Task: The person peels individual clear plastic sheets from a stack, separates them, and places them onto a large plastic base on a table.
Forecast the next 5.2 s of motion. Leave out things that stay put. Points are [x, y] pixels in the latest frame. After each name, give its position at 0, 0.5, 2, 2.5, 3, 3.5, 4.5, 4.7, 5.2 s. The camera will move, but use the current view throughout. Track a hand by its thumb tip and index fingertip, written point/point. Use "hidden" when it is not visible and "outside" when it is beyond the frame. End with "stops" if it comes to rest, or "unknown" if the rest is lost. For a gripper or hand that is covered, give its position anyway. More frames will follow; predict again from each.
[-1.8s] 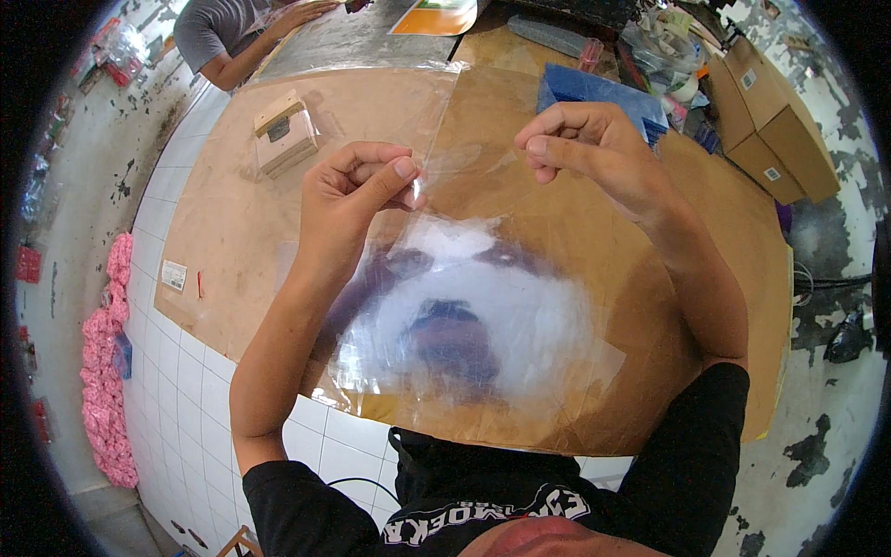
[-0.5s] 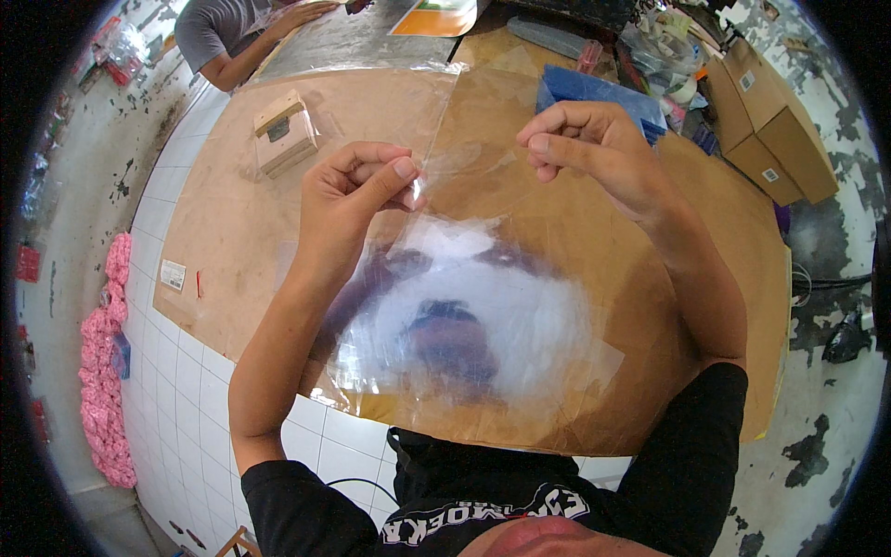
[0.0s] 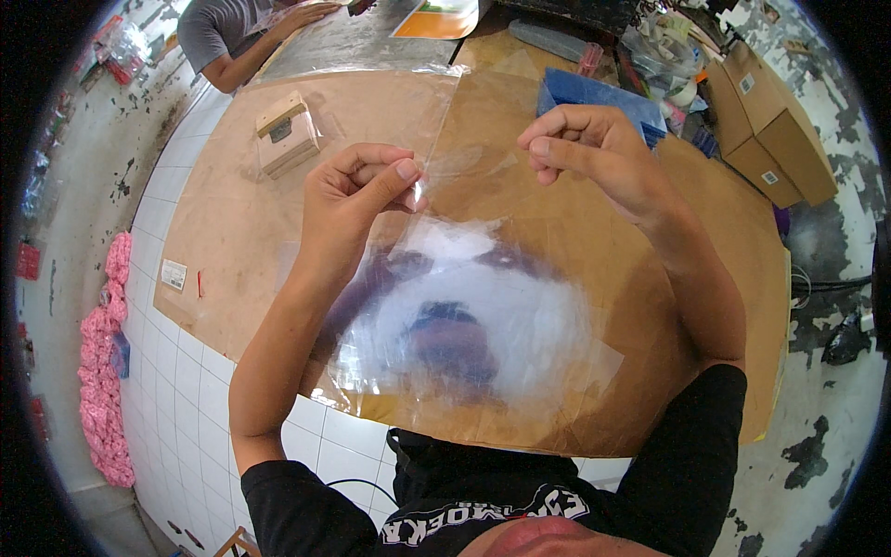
clear plastic sheet: [469, 168] [463, 171] [545, 119] [533, 127] [513, 128] [518, 119] [513, 121] [508, 121] [500, 130]
left hand: [403, 166]/[408, 158] [401, 165]/[407, 155] [361, 127]/[438, 149] [391, 176]/[396, 171] [403, 183]/[397, 171] [397, 165]/[384, 160] unknown
right hand: [536, 147]/[522, 147] [515, 181]/[498, 170] [568, 108]/[555, 111] [577, 96]/[564, 103] [572, 102]/[559, 112] [581, 87]/[563, 89] [573, 94]/[555, 93] [572, 96]/[554, 95] [563, 104]/[548, 103]

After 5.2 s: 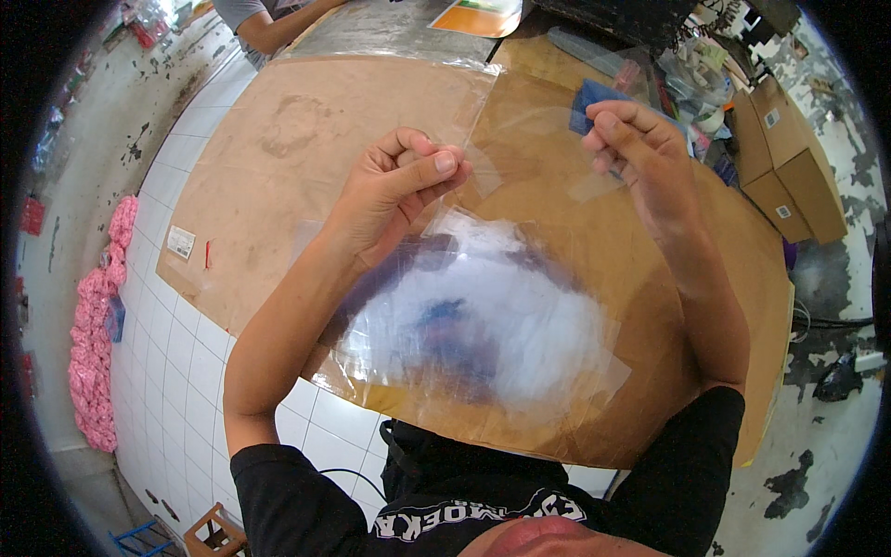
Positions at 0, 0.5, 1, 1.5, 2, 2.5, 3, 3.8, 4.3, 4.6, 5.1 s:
clear plastic sheet: [543, 135] [518, 147] [513, 156] [354, 152] [310, 128] stops
left hand: [441, 158]/[427, 151] [435, 151]/[429, 127] [443, 146]/[429, 117] [286, 140]/[291, 150] [261, 127]/[263, 140] [262, 129]/[265, 146] [263, 133]/[267, 147] [256, 140]/[261, 149] stops
right hand: [606, 118]/[589, 115] [594, 127]/[575, 125] [591, 115]/[578, 117] [401, 101]/[408, 116] [346, 101]/[356, 108] [351, 88]/[359, 98] [353, 87]/[361, 96] stops

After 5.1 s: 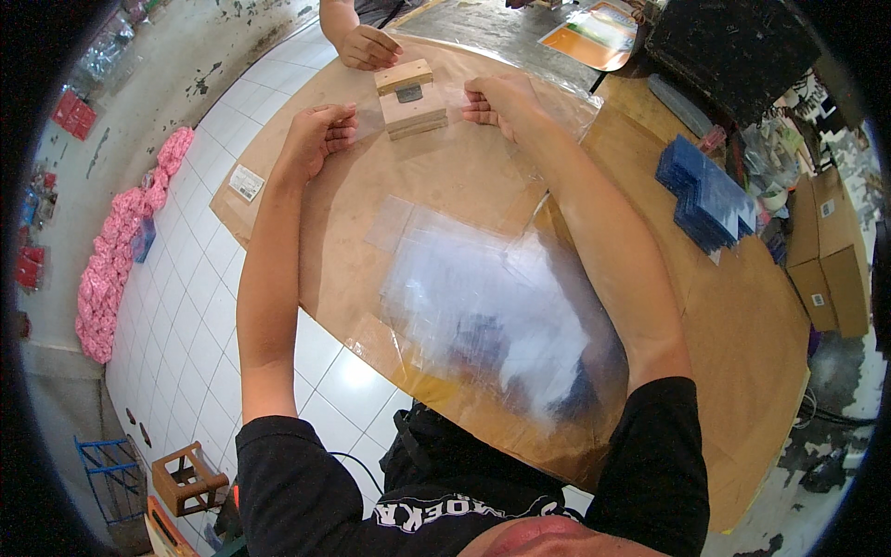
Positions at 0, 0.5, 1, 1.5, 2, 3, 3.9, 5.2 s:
clear plastic sheet: hidden hidden hidden hidden hidden hidden [551, 274] [583, 297]
left hand: [349, 105]/[353, 113] [350, 104]/[353, 112] [349, 103]/[353, 111] [349, 103]/[352, 111] [345, 101]/[350, 110] [521, 164]/[512, 158] [548, 231]/[547, 221] [584, 310]/[595, 272]
right hand: [467, 83]/[470, 91] [467, 83]/[470, 90] [469, 81]/[469, 90] [468, 81]/[469, 89] [471, 80]/[471, 87] [579, 314]/[582, 240] [580, 340]/[579, 294] [612, 277]/[608, 264]

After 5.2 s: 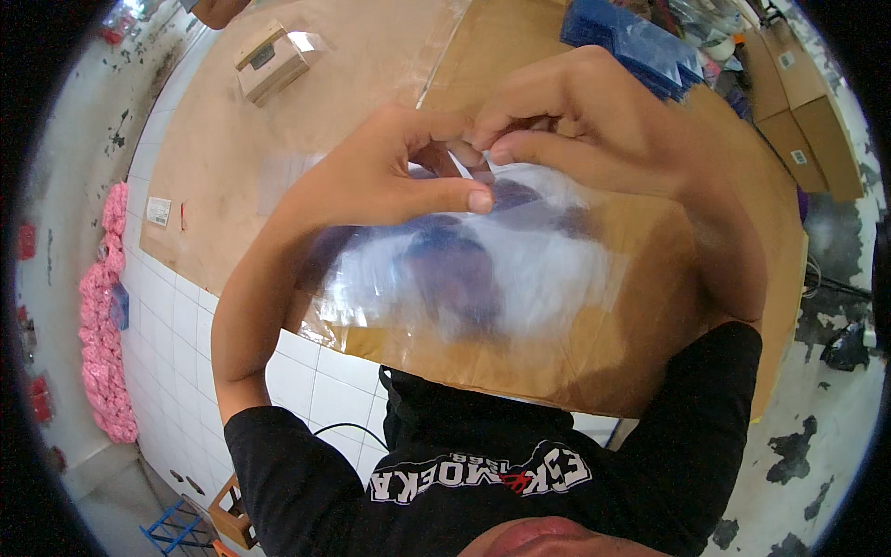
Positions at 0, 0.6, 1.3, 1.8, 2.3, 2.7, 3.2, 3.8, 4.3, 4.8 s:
clear plastic sheet: [480, 188] [477, 128] [472, 92] [518, 45] [478, 65] [460, 74] [481, 92] [500, 94] [488, 108] [466, 89]
left hand: [484, 203]/[494, 156] [417, 63]/[429, 68] [422, 79]/[417, 61] [405, 78]/[414, 60] [382, 62]/[444, 46] [367, 41]/[393, 53] [434, 79]/[449, 106] [458, 110]/[459, 136] [453, 109]/[458, 135] [404, 65]/[423, 82]
right hand: [508, 153]/[500, 139] [503, 78]/[494, 83] [526, 53]/[516, 57] [573, 8]/[562, 16] [538, 45]/[529, 54] [538, 58]/[526, 48] [525, 38]/[521, 33] [532, 30]/[522, 38] [506, 68]/[499, 73] [517, 41]/[506, 70]

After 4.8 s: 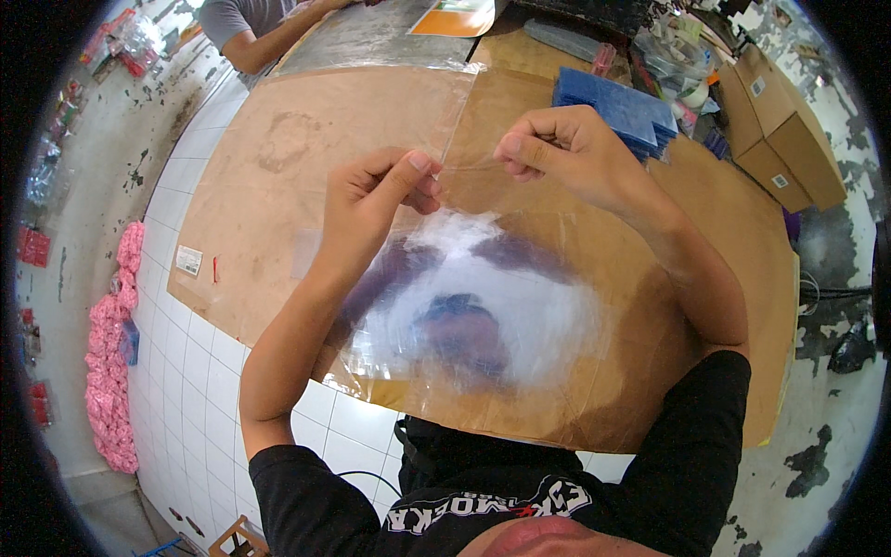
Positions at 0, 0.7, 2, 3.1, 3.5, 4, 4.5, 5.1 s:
clear plastic sheet: [471, 178] [478, 135] [492, 97] [363, 136] [322, 140] stops
left hand: [421, 158]/[436, 171] [394, 137]/[414, 135] [397, 143]/[405, 133] [284, 157]/[275, 145] [272, 157]/[264, 155] [272, 148]/[261, 150] [270, 144]/[260, 148] [267, 153]/[255, 153]
right hand: [510, 135]/[502, 158] [529, 106]/[515, 114] [573, 70]/[551, 73] [422, 98]/[428, 119] [367, 110]/[376, 118] [364, 101]/[373, 113] stops

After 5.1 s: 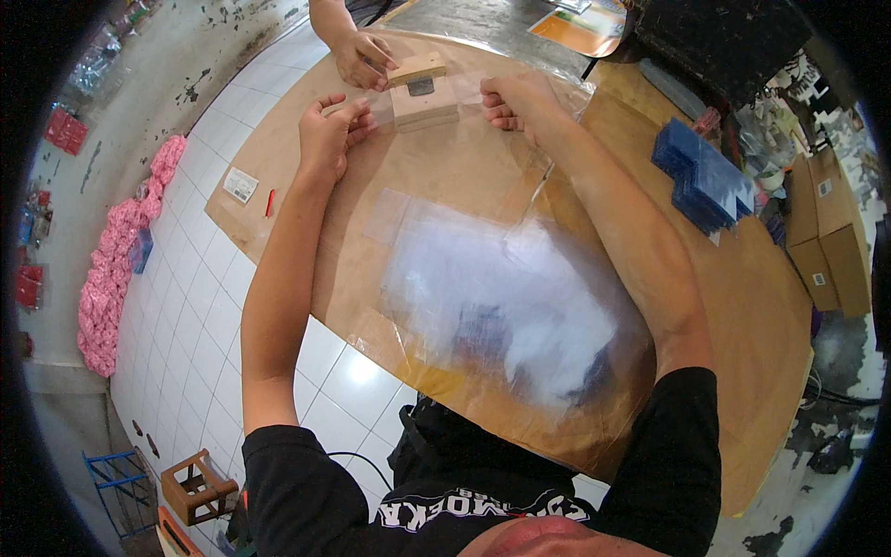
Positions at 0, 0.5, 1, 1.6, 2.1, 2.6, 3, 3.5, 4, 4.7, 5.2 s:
left hand: [363, 100]/[346, 96] [363, 99]/[345, 96] [355, 95]/[345, 98] [353, 97]/[344, 98] [348, 98]/[339, 97] [342, 102]/[329, 100] [353, 107]/[332, 97] stops
right hand: [483, 83]/[488, 94] [484, 84]/[488, 95] [486, 80]/[487, 92] [486, 81]/[490, 94] [491, 79]/[493, 89] [490, 63]/[494, 70] [496, 87]/[502, 83] [482, 83]/[488, 88] [484, 87]/[493, 78] [491, 78]/[492, 82] [490, 86]/[492, 86]

